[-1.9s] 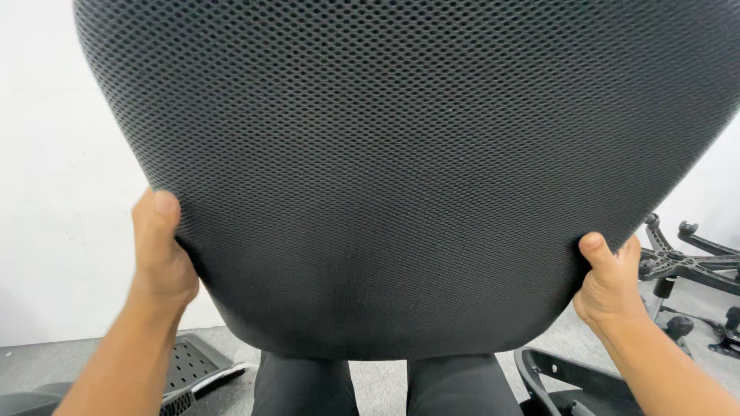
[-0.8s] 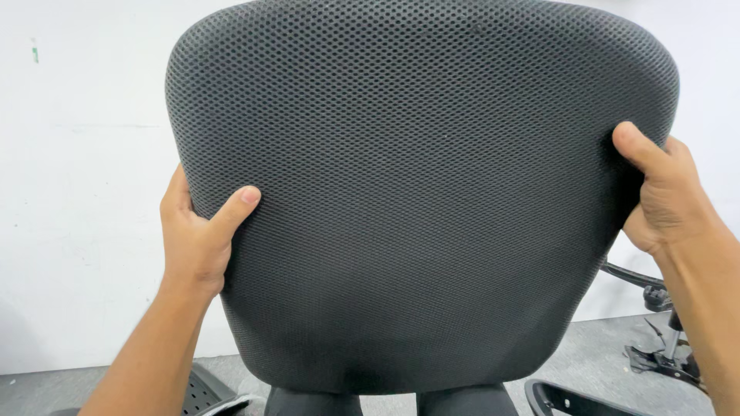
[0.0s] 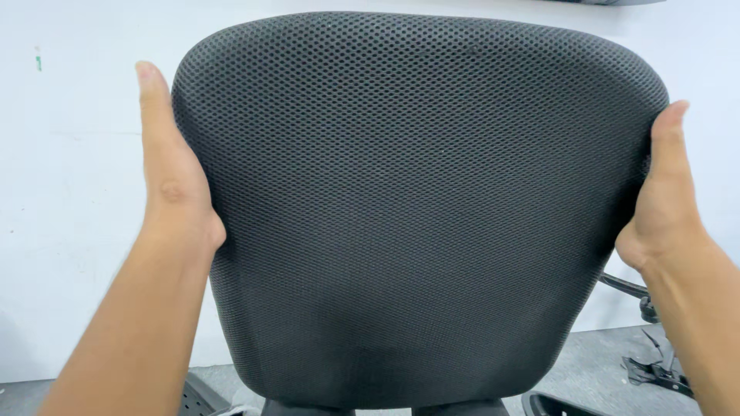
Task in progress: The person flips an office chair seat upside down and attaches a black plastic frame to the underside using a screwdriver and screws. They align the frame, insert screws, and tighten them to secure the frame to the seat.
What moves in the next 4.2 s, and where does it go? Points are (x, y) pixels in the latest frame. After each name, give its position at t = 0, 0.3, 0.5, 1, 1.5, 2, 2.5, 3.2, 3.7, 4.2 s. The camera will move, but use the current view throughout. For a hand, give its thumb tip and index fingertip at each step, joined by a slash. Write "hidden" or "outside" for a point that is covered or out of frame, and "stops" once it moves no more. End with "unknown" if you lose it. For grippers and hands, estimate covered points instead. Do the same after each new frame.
black office chair seat with wheeled base: (414, 206) (412, 200) (410, 197) (410, 192) (402, 213) (404, 230) (401, 245) (398, 285) (397, 315) (393, 341)
left hand: (140, 69)/(185, 83) (108, 91)/(158, 82) (59, 108)/(196, 84) (106, 96)/(213, 76) (119, 166)/(209, 141) (141, 197)/(197, 163) (142, 234)/(195, 201) (158, 277)/(177, 279) (181, 295)/(194, 304) (213, 315)/(220, 335)
right hand: (684, 105)/(612, 101) (739, 114)/(634, 86) outside/(630, 94) (733, 149)/(622, 112) (705, 170)/(607, 133) (695, 200)/(607, 152) (674, 220)/(601, 179) (630, 259)/(602, 242) (616, 293)/(568, 290) (588, 317)/(550, 323)

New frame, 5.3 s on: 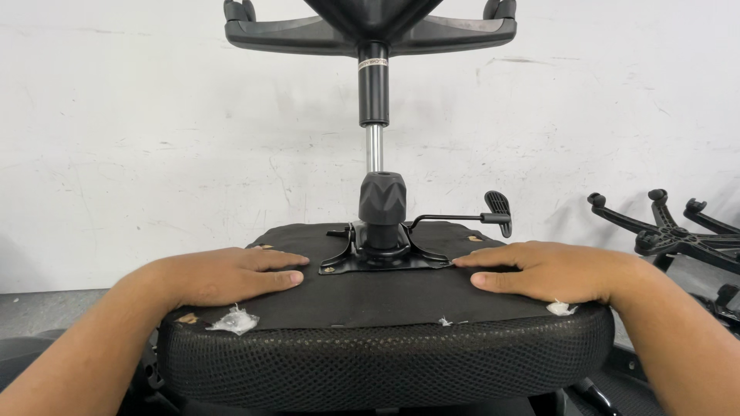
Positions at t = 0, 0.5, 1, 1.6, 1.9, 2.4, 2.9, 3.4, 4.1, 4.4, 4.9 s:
black office chair seat with wheeled base: (384, 283) (382, 284) (385, 289) (390, 296) (390, 300) (390, 308) (386, 317) (386, 319) (381, 327) (382, 329) (381, 318)
left hand: (302, 277)/(298, 268) (328, 277)/(323, 262) (353, 283)/(340, 243) (408, 254)/(374, 217) (404, 262)/(377, 215) (417, 270)/(393, 210) (409, 284)/(389, 217) (419, 289)/(403, 239) (423, 299)/(397, 251) (418, 290)/(385, 234) (462, 331)/(459, 308)
right hand: (469, 281)/(458, 267) (444, 283)/(431, 255) (427, 278)/(419, 210) (389, 237)/(383, 187) (383, 244)/(380, 198) (383, 248)/(382, 205) (385, 262)/(381, 214) (396, 281)/(395, 230) (422, 273)/(419, 264) (429, 280)/(427, 275) (482, 277)/(484, 272)

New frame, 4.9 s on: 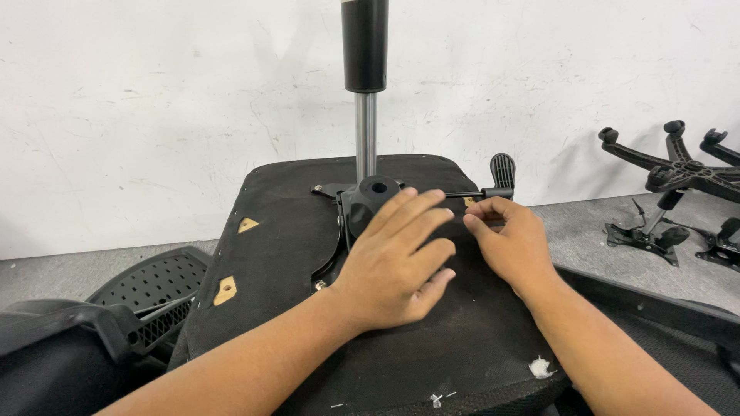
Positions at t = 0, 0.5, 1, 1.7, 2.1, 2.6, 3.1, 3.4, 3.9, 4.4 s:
black-handled screwdriver: hidden hidden hidden (611, 347) (566, 286) (553, 198) (485, 168) (464, 182) (469, 196) (476, 200)
left hand: (448, 277)/(446, 253) (493, 283)/(484, 280) (510, 263)/(507, 257) (558, 270)/(546, 270) (554, 258)/(546, 249) (542, 223)/(538, 191) (503, 174)/(510, 178) (477, 176)/(483, 202) (475, 183)/(488, 204) (491, 190)/(494, 212)
right hand: (470, 221)/(473, 215) (476, 213)/(467, 214) (503, 215)/(486, 219) (579, 320)/(586, 305) (564, 303)/(564, 283) (542, 209)/(551, 177) (521, 194)/(514, 167) (516, 226)/(510, 212) (535, 287)/(542, 277) (535, 306)/(533, 291)

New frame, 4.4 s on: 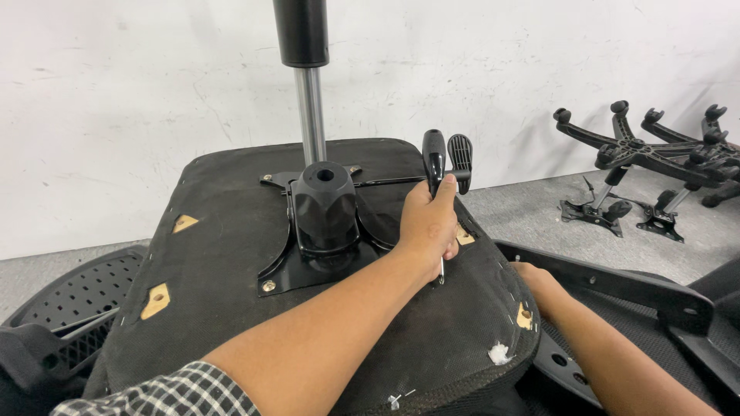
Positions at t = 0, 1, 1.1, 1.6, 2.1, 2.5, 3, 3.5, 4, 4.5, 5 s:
black-handled screwdriver: (436, 187) (438, 188) (437, 188) (440, 185) (423, 186) (391, 168) (394, 178) (399, 177) (414, 175) (436, 173) (437, 167)
black plastic armrest frame with round holes: (619, 318) (619, 315) (618, 315) (600, 297) (554, 212) (496, 194) (467, 189) (452, 204) (459, 193) (457, 186) (468, 181)
left hand: (451, 176)/(455, 199) (454, 179)/(454, 201) (453, 178)/(452, 200) (455, 174)/(453, 194) (446, 169)/(438, 204) (412, 131)/(413, 181) (431, 177)/(417, 190) (445, 172)/(438, 191) (458, 182)/(447, 195) (488, 186)/(474, 196) (475, 201)/(461, 196)
right hand: (499, 287)/(497, 272) (496, 276)/(488, 285) (493, 286)/(488, 288) (500, 272)/(505, 245) (506, 242)/(485, 170) (495, 268)/(431, 187) (478, 273)/(443, 226) (522, 243)/(485, 224) (503, 203)/(489, 206) (494, 227)/(481, 217) (456, 285)/(468, 238)

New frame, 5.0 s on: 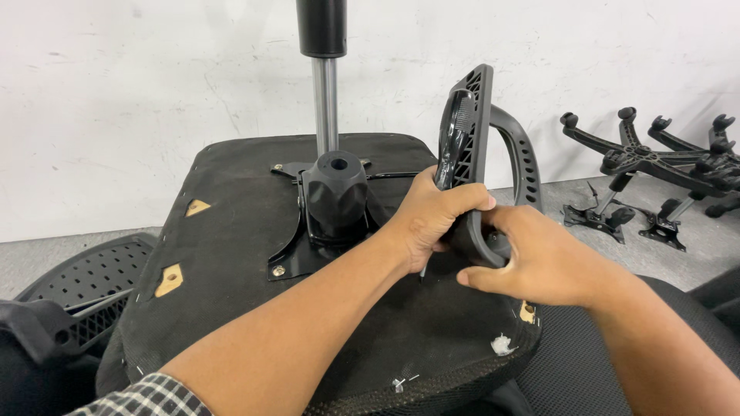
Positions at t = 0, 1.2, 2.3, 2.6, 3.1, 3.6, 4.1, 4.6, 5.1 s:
black-handled screwdriver: (451, 164) (401, 176) (215, 181) (152, 174) (146, 188) (161, 185) (141, 186) (162, 175) (175, 184)
black plastic armrest frame with round holes: (491, 171) (500, 195) (406, 184) (361, 203) (351, 210) (349, 211) (348, 216) (351, 219) (351, 222)
left hand: (487, 198)/(473, 193) (430, 229)/(452, 192) (252, 206)/(297, 188) (187, 193)/(256, 194) (159, 196)/(166, 224) (158, 208)/(185, 192) (144, 211)/(163, 190) (158, 210)/(177, 219) (139, 185)/(193, 216)
right hand: (464, 281)/(477, 236) (553, 188)/(571, 180) (530, 182)/(513, 191) (531, 181)/(512, 192) (517, 207)/(489, 193) (518, 210)/(496, 200) (517, 199)/(504, 203) (523, 200)/(508, 205) (521, 204)/(506, 207)

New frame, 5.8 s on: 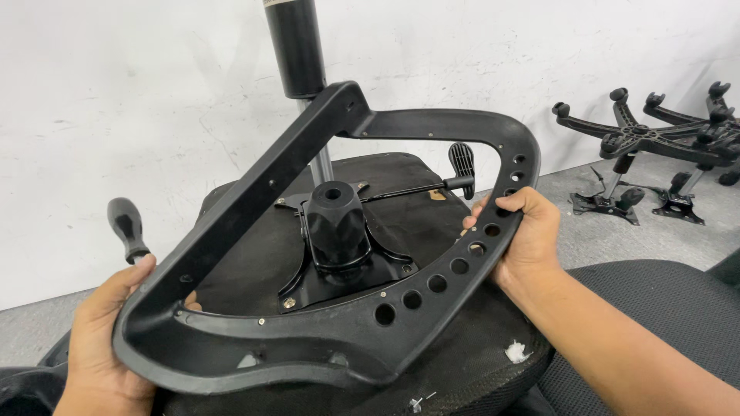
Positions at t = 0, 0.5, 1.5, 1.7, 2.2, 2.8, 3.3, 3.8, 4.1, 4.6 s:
black-handled screwdriver: (134, 244) (104, 240) (26, 269) (17, 274) outside outside outside outside outside outside
black plastic armrest frame with round holes: (333, 237) (311, 232) (239, 245) (231, 248) (186, 268) (134, 283) (136, 275) (162, 234) (145, 216) (93, 206)
left hand: (144, 259)/(157, 275) (102, 251)/(171, 262) outside/(102, 312) outside/(90, 319) outside/(86, 307) outside/(44, 332) outside/(59, 301) (44, 305)/(103, 257) (53, 275)/(76, 234) outside/(10, 219)
right hand: (506, 200)/(492, 203) (500, 199)/(481, 201) (415, 151)/(406, 143) (402, 156)/(391, 135) (378, 145)/(358, 123) (287, 154)/(298, 105) (271, 201)/(289, 151) (238, 254)/(231, 234) (245, 274)/(233, 225) (266, 276)/(262, 228)

